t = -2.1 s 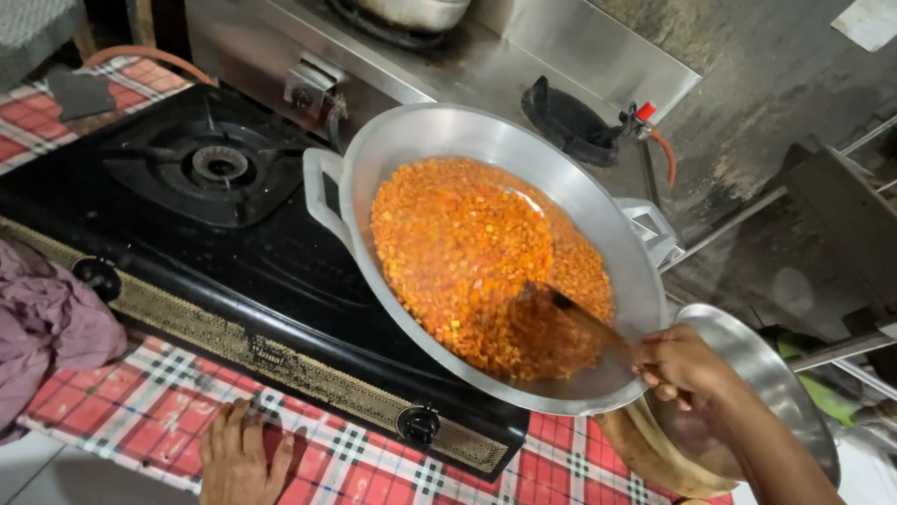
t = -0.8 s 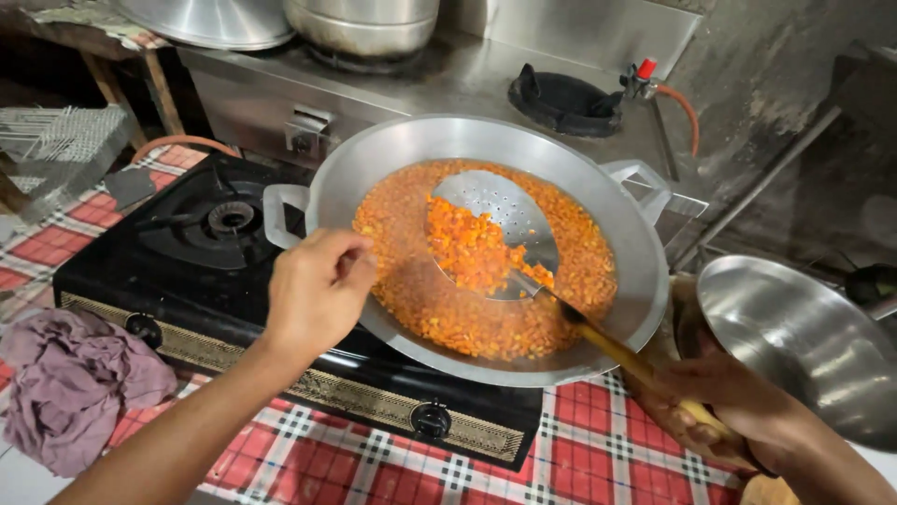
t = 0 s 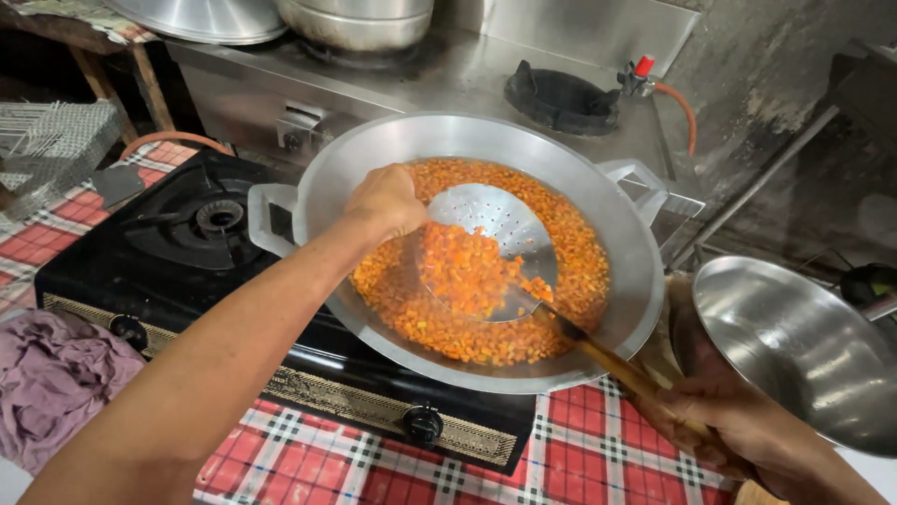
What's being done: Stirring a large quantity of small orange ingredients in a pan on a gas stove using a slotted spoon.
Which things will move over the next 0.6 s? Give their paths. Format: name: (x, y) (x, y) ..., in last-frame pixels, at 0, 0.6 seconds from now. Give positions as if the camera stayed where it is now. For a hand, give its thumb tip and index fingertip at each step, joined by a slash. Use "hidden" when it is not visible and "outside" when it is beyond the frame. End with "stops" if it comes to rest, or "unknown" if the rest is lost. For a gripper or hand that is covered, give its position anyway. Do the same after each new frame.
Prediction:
right hand: (649, 395)/(666, 420) (657, 399)/(686, 433)

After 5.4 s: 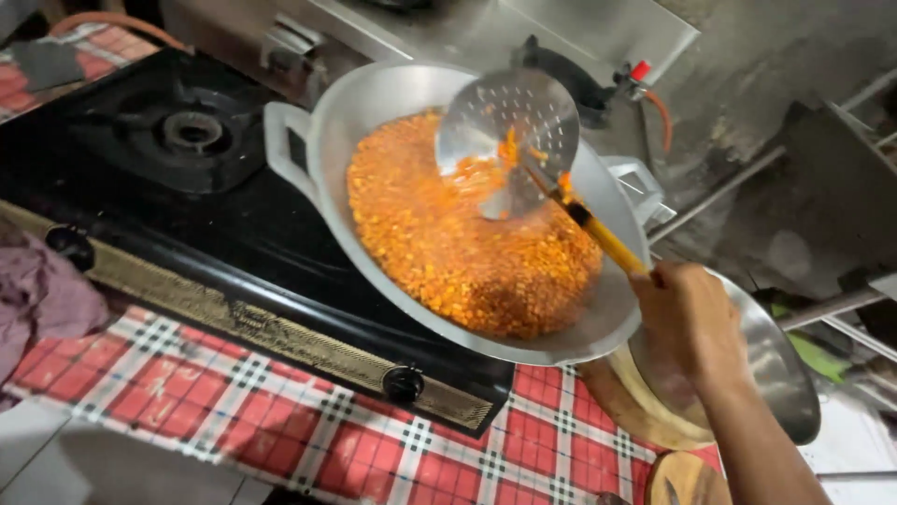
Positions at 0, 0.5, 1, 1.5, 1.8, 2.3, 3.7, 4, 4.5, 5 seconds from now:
slotted metal spoon with wooden handle: (540, 180) (640, 184) (559, 180) (525, 235) (541, 219) (557, 176) (567, 259) (537, 227) (552, 160) (510, 230)
right hand: (643, 281)/(652, 312) (713, 299)/(718, 304) (607, 250)/(620, 258) (560, 258)/(578, 276) (604, 266)/(621, 289) (659, 282)/(675, 310) (620, 298)/(640, 327) (612, 287)/(637, 314) (651, 293)/(671, 323) (610, 330)/(629, 331)

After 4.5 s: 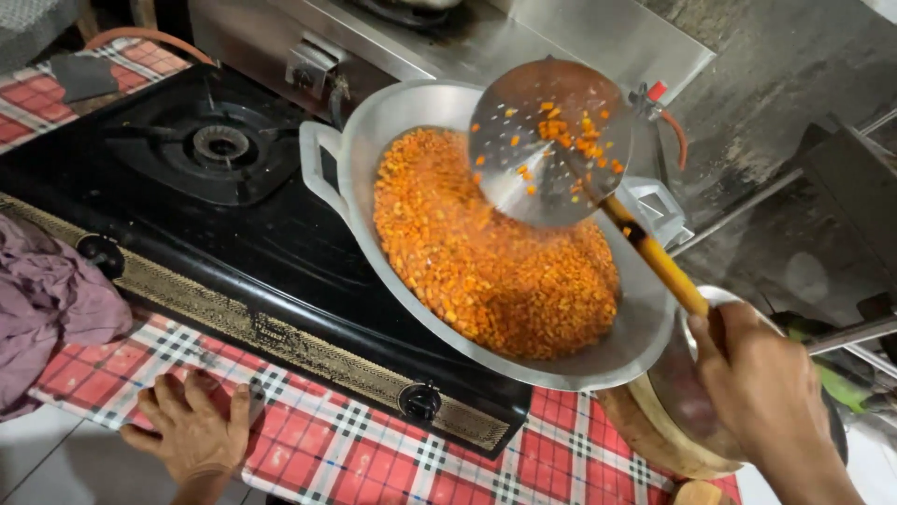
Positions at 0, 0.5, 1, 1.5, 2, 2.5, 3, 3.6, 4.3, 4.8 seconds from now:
slotted metal spoon with wooden handle: (589, 185) (540, 251) (555, 309) (586, 254) (599, 216) (675, 197) (602, 260) (580, 289) (552, 255) (572, 250)
right hand: (691, 322)/(710, 353) (643, 357)/(661, 358) (613, 345)/(631, 379) (658, 295)/(670, 317) (690, 289)/(718, 315) (777, 299)/(799, 304) (665, 316)/(688, 326) (634, 322)/(653, 342) (642, 301)/(673, 334) (685, 312)/(708, 356)

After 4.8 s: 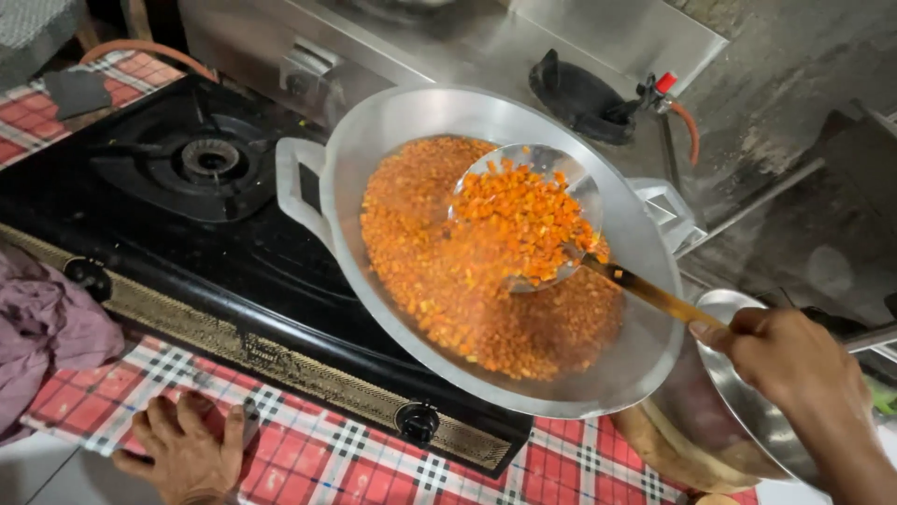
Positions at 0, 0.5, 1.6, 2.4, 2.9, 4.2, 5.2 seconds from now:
slotted metal spoon with wooden handle: (575, 255) (612, 224) (576, 303) (577, 266) (631, 188) (581, 286) (623, 257)
right hand: (697, 321)/(723, 368) (751, 339)/(785, 381) (606, 321)/(646, 357) (691, 334)/(707, 379) (738, 293)/(777, 324) (642, 321)/(650, 334) (722, 385)/(777, 408)

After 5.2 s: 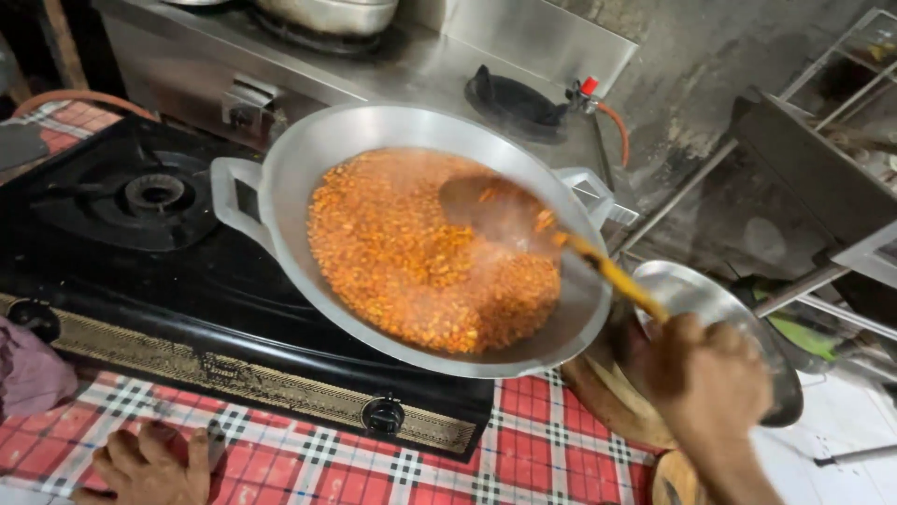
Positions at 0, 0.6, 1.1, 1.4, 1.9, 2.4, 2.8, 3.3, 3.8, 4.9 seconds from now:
slotted metal spoon with wooden handle: (547, 233) (530, 292) (524, 288) (520, 293) (511, 279) (557, 223) (567, 185) (495, 232) (508, 230) (483, 271)
left hand: (198, 431)/(142, 427) (228, 431)/(192, 409) (235, 433)/(193, 404) (230, 430)/(179, 404) (223, 430)/(175, 412) (222, 427)/(176, 413) (214, 431)/(179, 422) (217, 434)/(179, 420) stops
right hand: (639, 329)/(688, 343) (620, 389)/(639, 380) (624, 398)/(642, 385) (619, 386)/(639, 367) (587, 362)/(615, 350) (675, 337)/(692, 338) (643, 277)/(648, 302) (564, 281)/(580, 295) (585, 280)/(602, 306) (554, 306)/(583, 336)

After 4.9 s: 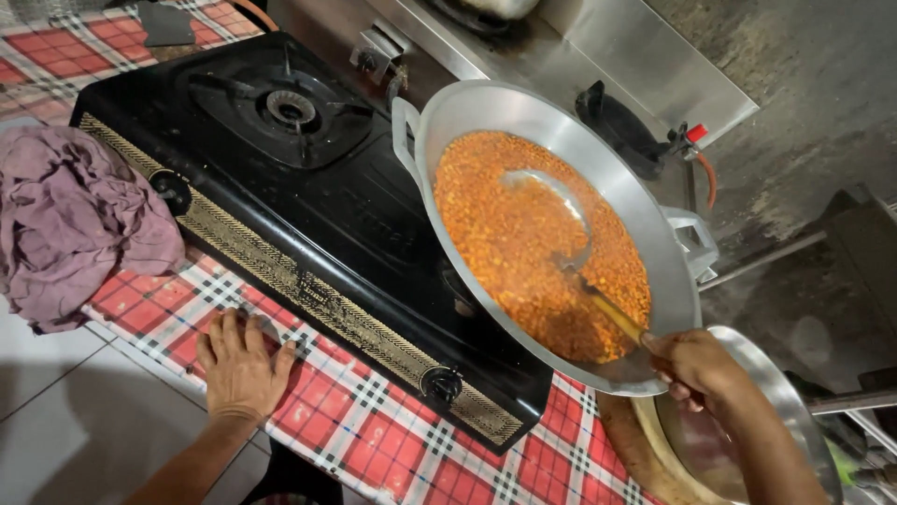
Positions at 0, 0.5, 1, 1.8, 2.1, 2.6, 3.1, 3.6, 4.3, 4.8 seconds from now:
slotted metal spoon with wooden handle: (577, 278) (609, 259) (665, 207) (637, 285) (605, 274) (622, 236) (699, 211) (668, 212) (613, 289) (612, 316)
right hand: (640, 333)/(664, 370) (680, 332)/(706, 369) (743, 317)/(756, 336) (684, 337)/(710, 365) (675, 340)/(690, 373) (717, 333)/(716, 359) (773, 326)/(785, 343) (729, 314)/(737, 325) (640, 321)/(652, 339) (668, 358)/(689, 388)

